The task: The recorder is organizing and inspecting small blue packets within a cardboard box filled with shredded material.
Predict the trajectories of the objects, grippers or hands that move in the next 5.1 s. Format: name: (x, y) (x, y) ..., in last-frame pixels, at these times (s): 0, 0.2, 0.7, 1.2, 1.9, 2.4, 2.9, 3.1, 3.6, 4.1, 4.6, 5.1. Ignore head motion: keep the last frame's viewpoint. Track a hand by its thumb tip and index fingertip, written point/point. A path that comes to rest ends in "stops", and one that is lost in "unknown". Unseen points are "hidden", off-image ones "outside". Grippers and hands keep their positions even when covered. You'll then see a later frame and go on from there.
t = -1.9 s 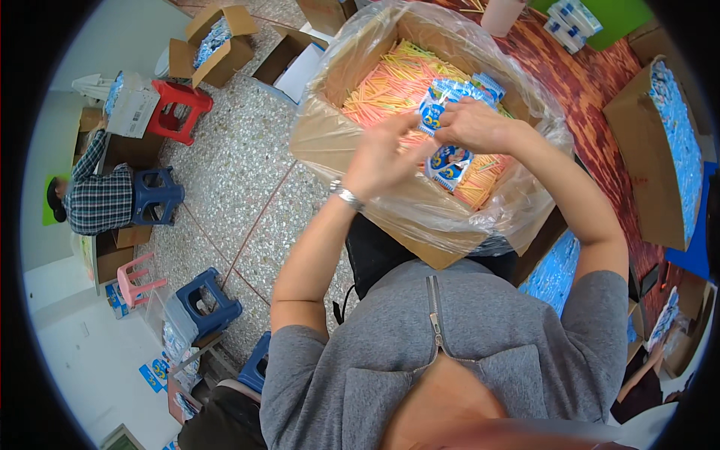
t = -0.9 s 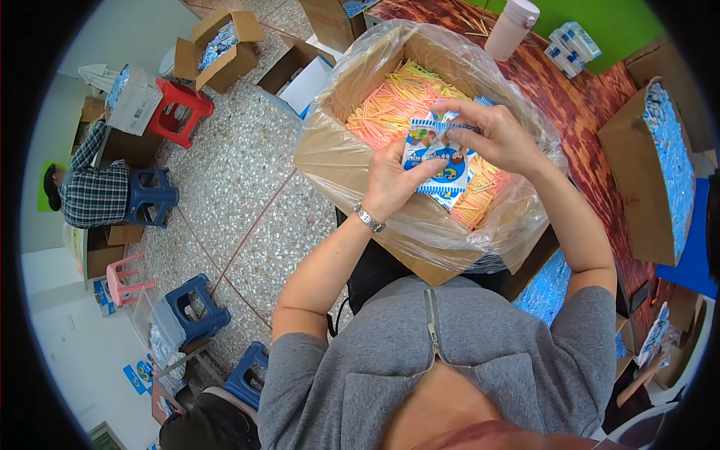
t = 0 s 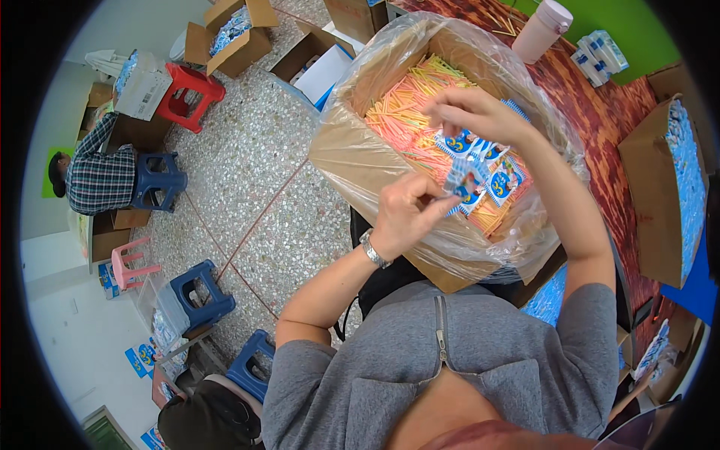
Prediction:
blue and white packet: (466, 186) (465, 190) (451, 190) (451, 194) (425, 170) (424, 76) (424, 88) (438, 117) (431, 131) (426, 127) (437, 133) (459, 131)
bunch of pink candy sticks: hidden hidden hidden hidden (408, 124) (436, 134) (470, 135) (494, 97) (474, 102) (460, 114) (464, 116) hidden
left hand: (452, 201)/(438, 202) (457, 215)/(441, 213) (442, 213)/(426, 212) (441, 215)/(427, 213) (424, 190)/(411, 193) (426, 80)/(423, 88) (428, 103)/(414, 106) (435, 131)/(421, 131) (427, 133)/(418, 131) (428, 130)/(418, 124) (431, 136)/(424, 128) (433, 131)/(422, 108)
right hand: (438, 114)/(432, 121) (413, 103)/(410, 100) (399, 114)/(405, 108) (402, 127)/(402, 116) (410, 125)/(417, 124) (430, 142)/(432, 155) (466, 146)/(465, 153) (493, 118)/(497, 119) (478, 121)/(487, 111) (472, 123)/(492, 109) (478, 131)/(490, 106) (467, 124)/(464, 102)

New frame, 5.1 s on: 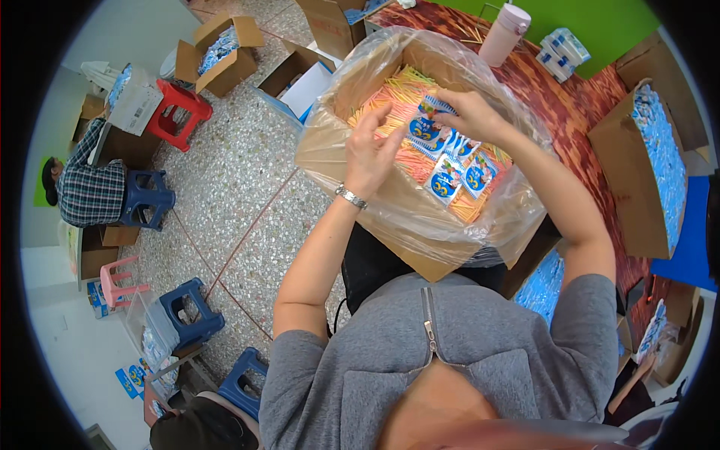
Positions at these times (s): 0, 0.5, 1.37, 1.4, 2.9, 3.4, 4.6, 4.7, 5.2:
blue and white packet: (426, 125) (427, 140) stops
blue and white packet: (477, 177) (476, 177) (437, 131) (437, 131) (341, 115) (348, 96) (341, 94) (343, 93) (374, 87)
bunch of multicolored candy sticks: hidden hidden hidden hidden hidden (409, 138) (383, 129) (385, 124) (394, 141)
left hand: (403, 127)/(393, 108) (412, 138)/(411, 127) (435, 142)/(433, 141) (435, 140)/(434, 138) (345, 122)/(339, 129) (349, 97)/(348, 96) (341, 94)/(339, 97) (343, 92)/(341, 95) (374, 86)/(374, 89)
right hand: (435, 121)/(431, 103) (482, 173)/(479, 166) (443, 114)/(447, 113) (441, 114)/(446, 113) (391, 141)/(393, 141) (401, 131)/(412, 147) (390, 128)/(394, 127) (393, 123)/(396, 120) (391, 142)/(395, 165)

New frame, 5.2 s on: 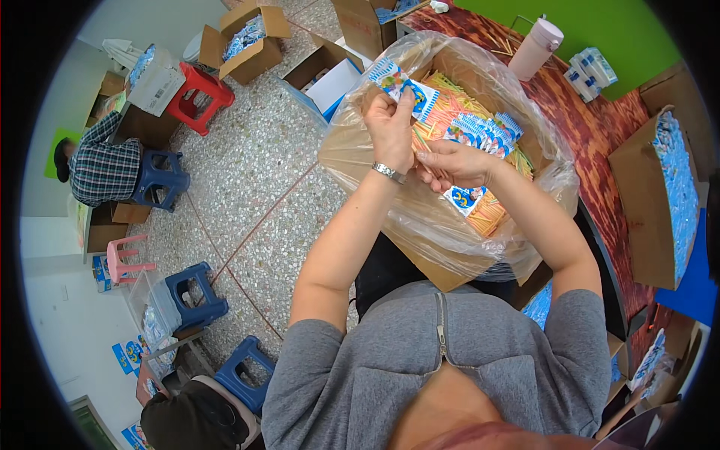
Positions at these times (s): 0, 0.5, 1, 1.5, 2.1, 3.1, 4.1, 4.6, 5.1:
blue and white packet: (405, 91) (406, 113) (430, 125) (434, 124) (451, 156) stops
blue and white packet: (464, 196) (464, 196) (464, 196) (464, 196) (464, 196) (465, 195) (485, 188) (490, 179) (443, 194)
bunch of multicolored candy sticks: (422, 148) (456, 113) (442, 118) hidden hidden hidden hidden hidden hidden
left hand: (406, 90)/(406, 93) (409, 125)/(391, 123) (424, 141)/(413, 126) (423, 134)/(419, 109) (418, 140)/(414, 116) (461, 168)/(462, 155) (469, 174)/(464, 166) (477, 184)/(465, 182) (433, 217)/(417, 212)
right hand: (419, 149)/(421, 172) (455, 131)/(464, 134) (461, 125)/(463, 105) (444, 138)/(418, 95) (471, 162)/(482, 150) (474, 190)/(478, 184) (497, 156)/(492, 137) (490, 166)/(493, 156) (393, 136)/(408, 137)

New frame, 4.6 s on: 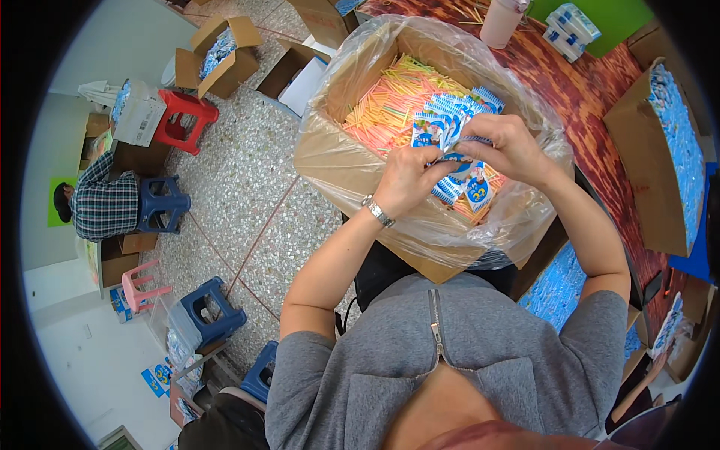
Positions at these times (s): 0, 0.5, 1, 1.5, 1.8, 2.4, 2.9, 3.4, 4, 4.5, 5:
blue and white packet: (452, 171) (411, 188) (396, 190) (394, 189) (367, 172) (387, 86) (396, 113) (391, 132) (420, 151) (413, 152) (413, 152)
blue and white packet: (477, 191) (477, 191) (477, 191) (477, 191) (477, 191) (477, 191) (477, 191) (477, 191) (477, 191) (463, 178) (448, 162)
bunch of pink candy sticks: hidden hidden hidden hidden (369, 144) (407, 148) (432, 87) (420, 103) hidden hidden hidden
left hand: (454, 170)/(443, 169) (411, 213)/(392, 210) (399, 216)/(380, 212) (400, 216)/(382, 212) (381, 191)/(370, 187) (405, 96)/(401, 103) (411, 125)/(387, 128) (407, 133)/(392, 126) (406, 134)/(397, 116) (426, 146)/(422, 133) (447, 161)/(446, 172)
right hand: (464, 150)/(465, 138) (365, 131)/(382, 128) (356, 140)/(368, 133) (365, 148)/(368, 142) (378, 141)/(381, 141) (411, 148)/(406, 158) (438, 98)/(449, 91) (440, 111)/(439, 87) (424, 142)/(425, 132) (477, 174)/(476, 158) (446, 137)/(451, 133)

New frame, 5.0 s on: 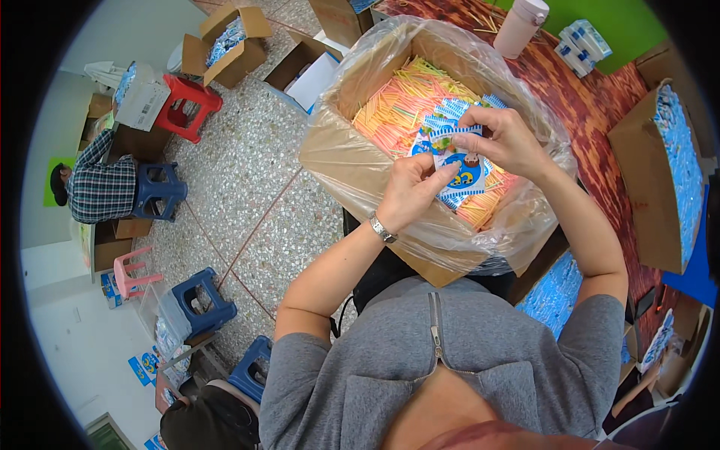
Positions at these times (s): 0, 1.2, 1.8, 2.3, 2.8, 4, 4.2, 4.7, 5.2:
blue and white packet: (461, 165) (338, 120) (350, 111) (386, 118) (397, 124) (426, 150) stops
bunch of pink candy sticks: hidden (378, 140) (398, 108) (405, 99) (406, 115) hidden hidden hidden hidden
left hand: (457, 165)/(454, 175) (350, 131)/(335, 148) (359, 128)/(345, 139) (383, 134)/(367, 135) (391, 145)/(380, 135) (412, 138)/(411, 126) (412, 140)/(414, 127) (428, 151)/(423, 137) (465, 185)/(453, 188)
right hand: (457, 141)/(462, 138) (385, 142)/(391, 136) (406, 119)/(416, 119) (425, 100)/(440, 89) (431, 106)/(438, 96) (475, 166)/(493, 159) (469, 170)/(489, 161) (489, 154)/(494, 152) (479, 166)/(482, 155)

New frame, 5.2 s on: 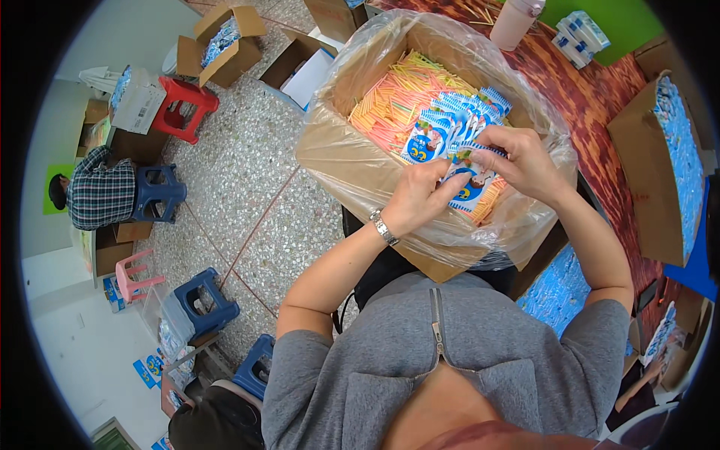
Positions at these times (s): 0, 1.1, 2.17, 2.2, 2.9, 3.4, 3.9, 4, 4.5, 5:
blue and white packet: (468, 180) (397, 174) (390, 151) (389, 149) (383, 119) (383, 125) (395, 123) (404, 140) (422, 150) (422, 150)
bunch of orange candy sticks: hidden (387, 87) (386, 74) (385, 72) (398, 94) (411, 105) hidden hidden hidden hidden
left hand: (464, 180)/(453, 183) (418, 193)/(401, 192) (399, 175)/(384, 178) (394, 171)/(380, 175) (393, 136)/(371, 138) (392, 138)/(373, 138) (407, 142)/(396, 129) (406, 147)/(400, 128) (390, 139)/(388, 125) (404, 142)/(405, 131)
right hand: (478, 160)/(481, 149) (397, 97)/(391, 95) (393, 79)/(401, 76) (392, 77)/(401, 73) (423, 97)/(433, 83) (442, 100)/(446, 87) (416, 125)/(373, 81) (421, 132)/(394, 101) (444, 135)/(438, 117) (462, 160)/(460, 148)

